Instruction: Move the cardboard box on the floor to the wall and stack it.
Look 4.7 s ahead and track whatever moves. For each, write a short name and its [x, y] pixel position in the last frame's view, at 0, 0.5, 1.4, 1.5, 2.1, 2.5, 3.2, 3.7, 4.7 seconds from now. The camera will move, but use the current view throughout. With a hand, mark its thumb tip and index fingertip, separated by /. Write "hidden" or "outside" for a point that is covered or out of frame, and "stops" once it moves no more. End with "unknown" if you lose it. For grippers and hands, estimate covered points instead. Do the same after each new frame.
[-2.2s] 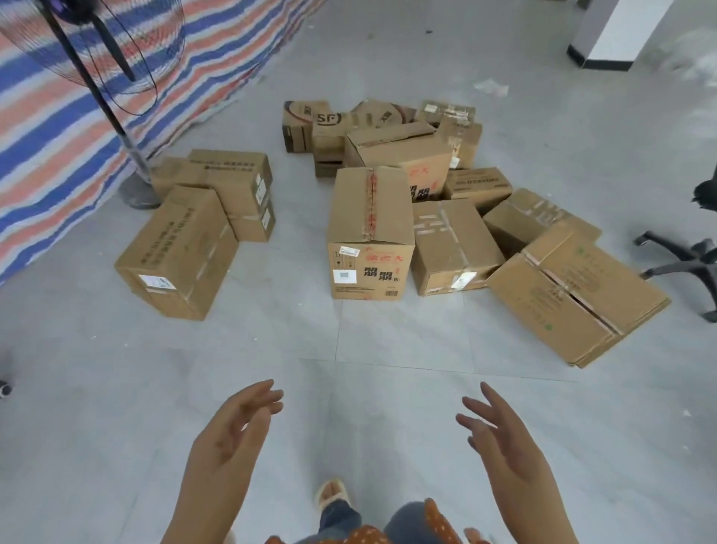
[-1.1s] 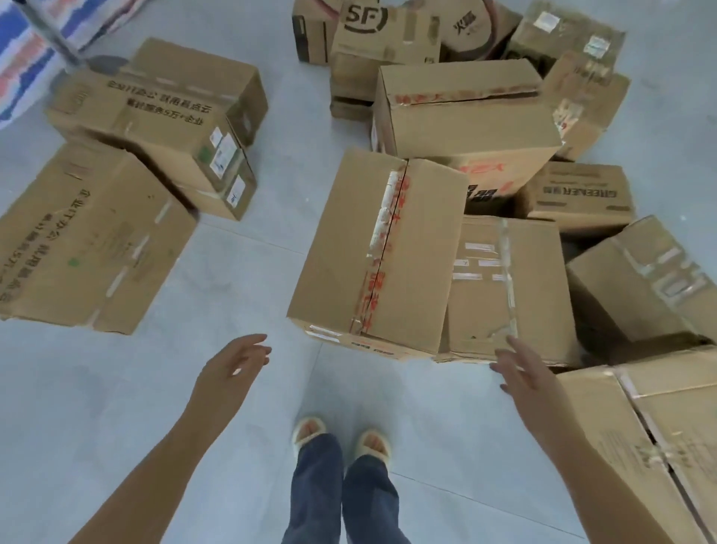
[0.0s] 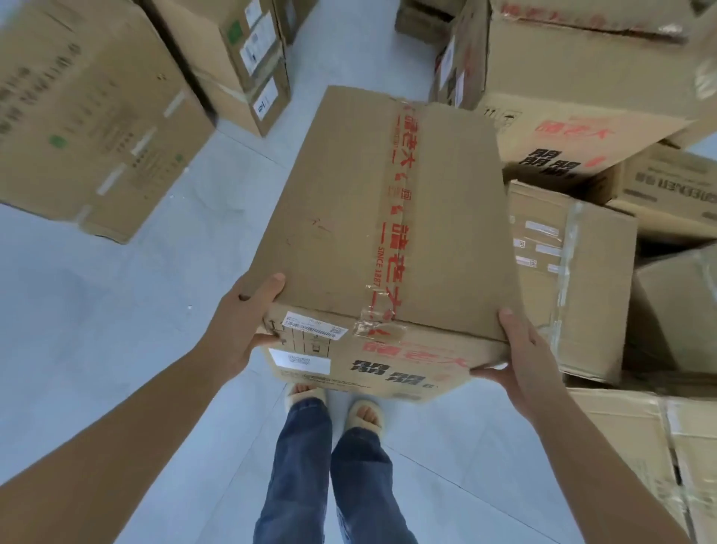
cardboard box with red-printed tape: [387, 241] [163, 338] hidden hidden hidden hidden hidden hidden hidden
left hand: [283, 276]/[281, 269] outside unknown
right hand: [498, 309]/[492, 305] [354, 387]/[365, 351] unknown

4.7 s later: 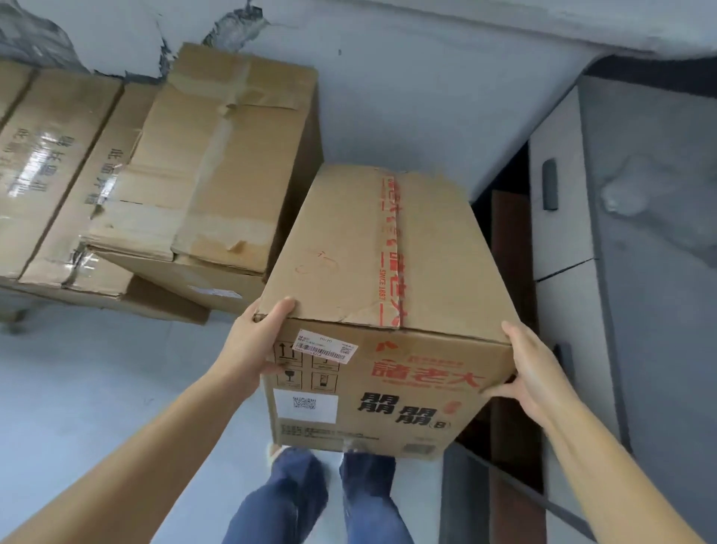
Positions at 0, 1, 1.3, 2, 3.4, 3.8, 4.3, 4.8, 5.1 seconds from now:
cardboard box with red-printed tape: [384, 308] [366, 220] [369, 220] [366, 228] [366, 228] hidden hidden hidden hidden
left hand: [292, 297]/[289, 296] [313, 283]/[311, 285] [316, 285]/[313, 291] [231, 330]/[249, 303] unknown
right hand: [504, 323]/[498, 315] [418, 291]/[417, 296] [419, 294]/[421, 300] [457, 345]/[451, 287] unknown

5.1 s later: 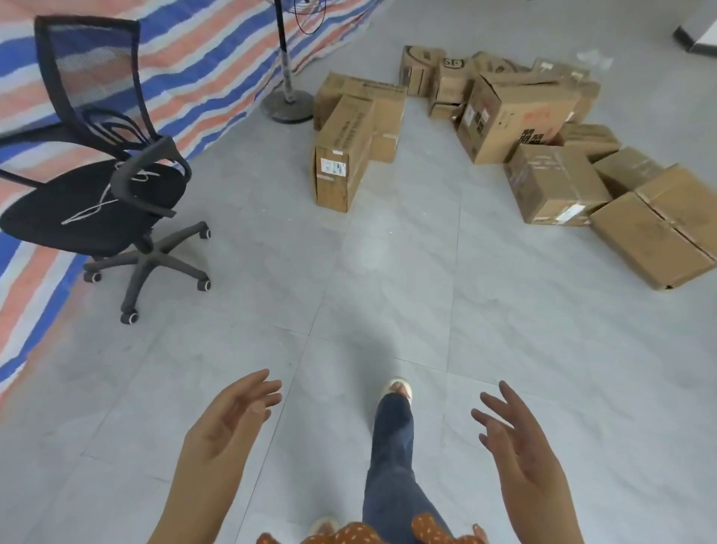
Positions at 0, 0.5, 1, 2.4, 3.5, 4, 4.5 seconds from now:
flat computer carton with white tape and label: [343, 154] [343, 154] [343, 154] [349, 152] [307, 132] [291, 97] [323, 100]
left hand: [272, 398]/[278, 373] [354, 168]/[358, 157] [330, 47]/[334, 52] [307, 120]/[300, 131] [286, 94]/[287, 101] [325, 52]/[326, 61] [390, 43]/[388, 53]
right hand: [490, 413]/[496, 382] [487, 164]/[487, 147] [426, 66]/[424, 53] [346, 78]/[349, 80] [336, 55]/[335, 59] [321, 14]/[315, 20] [332, 6]/[323, 10]

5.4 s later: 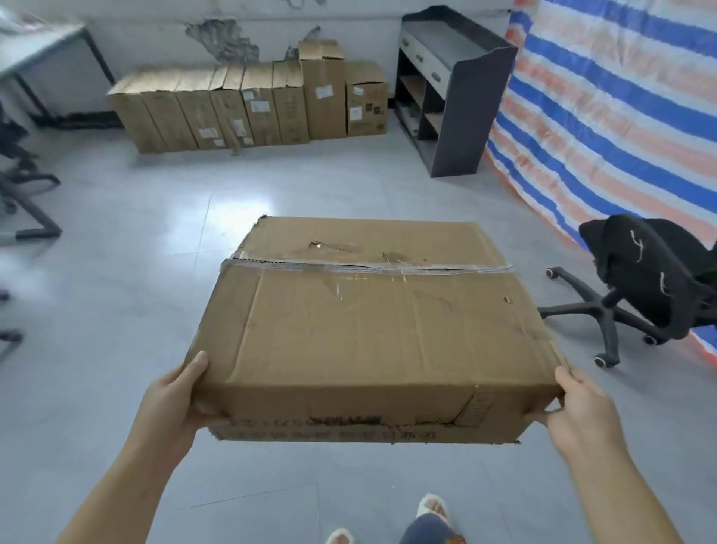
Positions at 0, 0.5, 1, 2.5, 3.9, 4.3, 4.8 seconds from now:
flat computer carton with white tape and label: [375, 331] [263, 263] [207, 165] [171, 47] [236, 12] [243, 11] [257, 38]
left hand: [211, 354]/[223, 358] [132, 310]/[143, 318] [110, 214]/[120, 223] [115, 65]/[121, 71] [200, 24]/[201, 26] [213, 25]/[215, 26] [228, 59]/[229, 65]
right hand: [557, 366]/[543, 352] [406, 258]/[402, 252] [321, 156]/[315, 155] [235, 51]/[239, 54] [278, 17]/[278, 18] [284, 21]/[285, 23] [292, 58]/[297, 63]

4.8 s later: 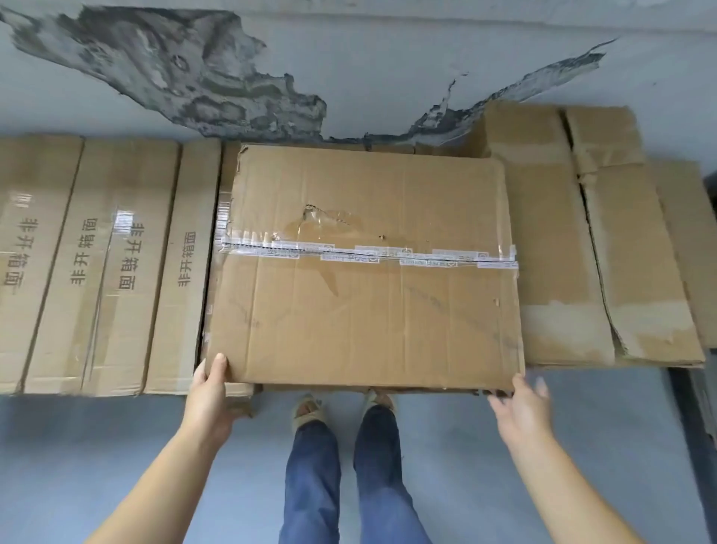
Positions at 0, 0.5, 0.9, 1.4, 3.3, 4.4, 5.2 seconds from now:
flat computer carton with white tape and label: [367, 267] [379, 187] [381, 167] [415, 193] hidden hidden hidden
left hand: [222, 354]/[227, 351] [257, 277]/[252, 284] [270, 265]/[257, 264] [275, 393]/[299, 363] unknown
right hand: [514, 375]/[521, 368] [481, 276]/[478, 287] [476, 264]/[475, 270] [532, 426]/[529, 385] unknown

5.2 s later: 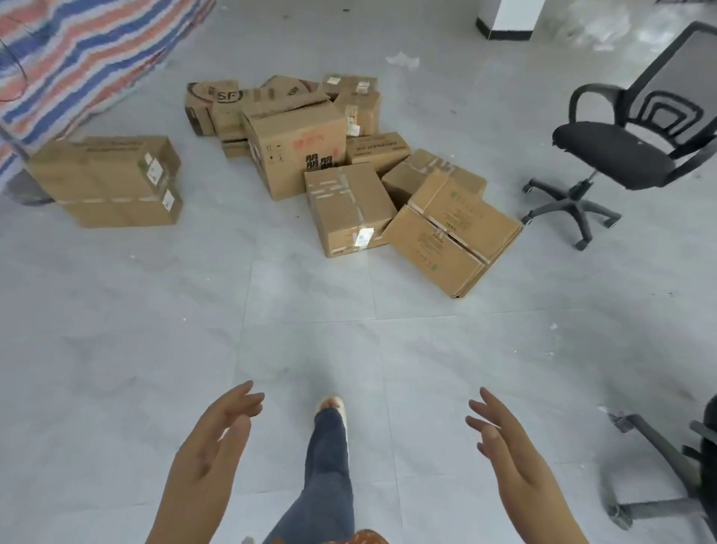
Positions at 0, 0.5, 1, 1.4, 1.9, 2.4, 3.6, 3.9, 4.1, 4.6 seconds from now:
flat computer carton with green logos and split seam: [453, 233] [453, 233] [453, 233] [453, 233] [453, 233] [449, 234] [447, 162] [439, 146] [436, 139] [378, 136]
left hand: [241, 422]/[258, 385] [357, 148]/[366, 148] [470, 77]/[465, 92] [486, 85]/[482, 100] [419, 189]/[413, 191] [395, 223]/[394, 220] [407, 120]/[405, 129] [383, 106]/[376, 117] [371, 108]/[362, 119] [306, 153]/[294, 161]
right hand: [487, 432]/[478, 389] [488, 203]/[486, 207] [565, 107]/[550, 135] [562, 113]/[551, 137] [488, 237]/[489, 246] [465, 274]/[472, 280] [512, 169]/[507, 172] [510, 138]/[504, 146] [506, 120]/[501, 127] [442, 89]/[436, 101]

